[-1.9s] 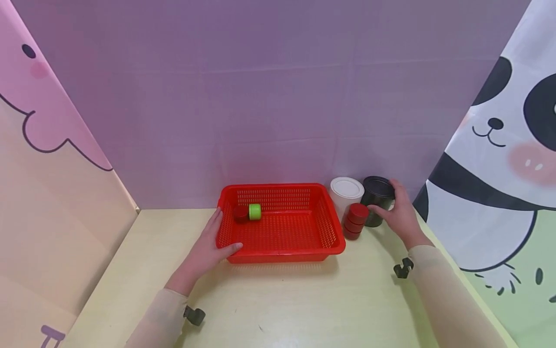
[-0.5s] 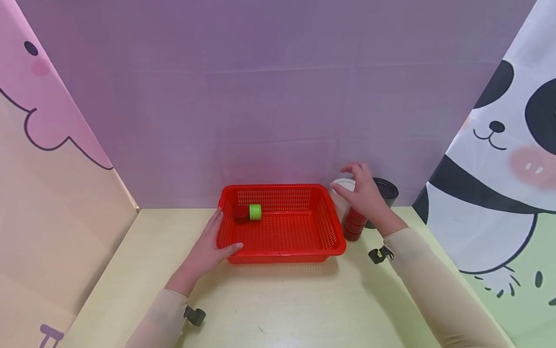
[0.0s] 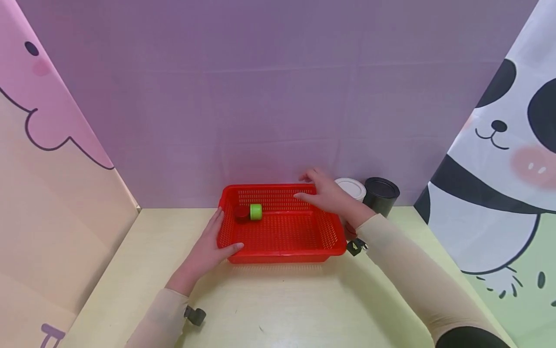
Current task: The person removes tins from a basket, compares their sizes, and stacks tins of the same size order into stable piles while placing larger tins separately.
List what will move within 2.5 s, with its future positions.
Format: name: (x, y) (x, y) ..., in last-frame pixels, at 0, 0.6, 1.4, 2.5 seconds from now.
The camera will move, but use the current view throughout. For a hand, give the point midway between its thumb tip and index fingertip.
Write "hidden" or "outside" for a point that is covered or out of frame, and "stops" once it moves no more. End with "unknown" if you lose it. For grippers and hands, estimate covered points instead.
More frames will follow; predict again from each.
right hand: (307, 189) (282, 194) (266, 201) (264, 213)

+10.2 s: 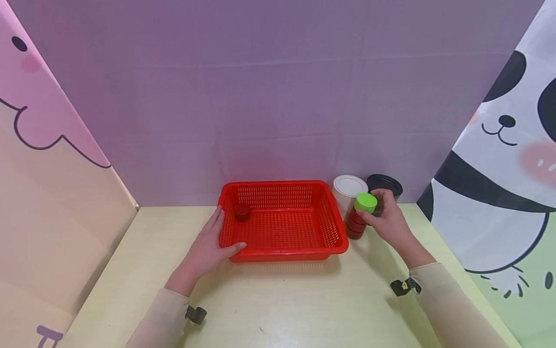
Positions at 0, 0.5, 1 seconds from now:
right hand: (373, 202) (373, 196) (370, 188)

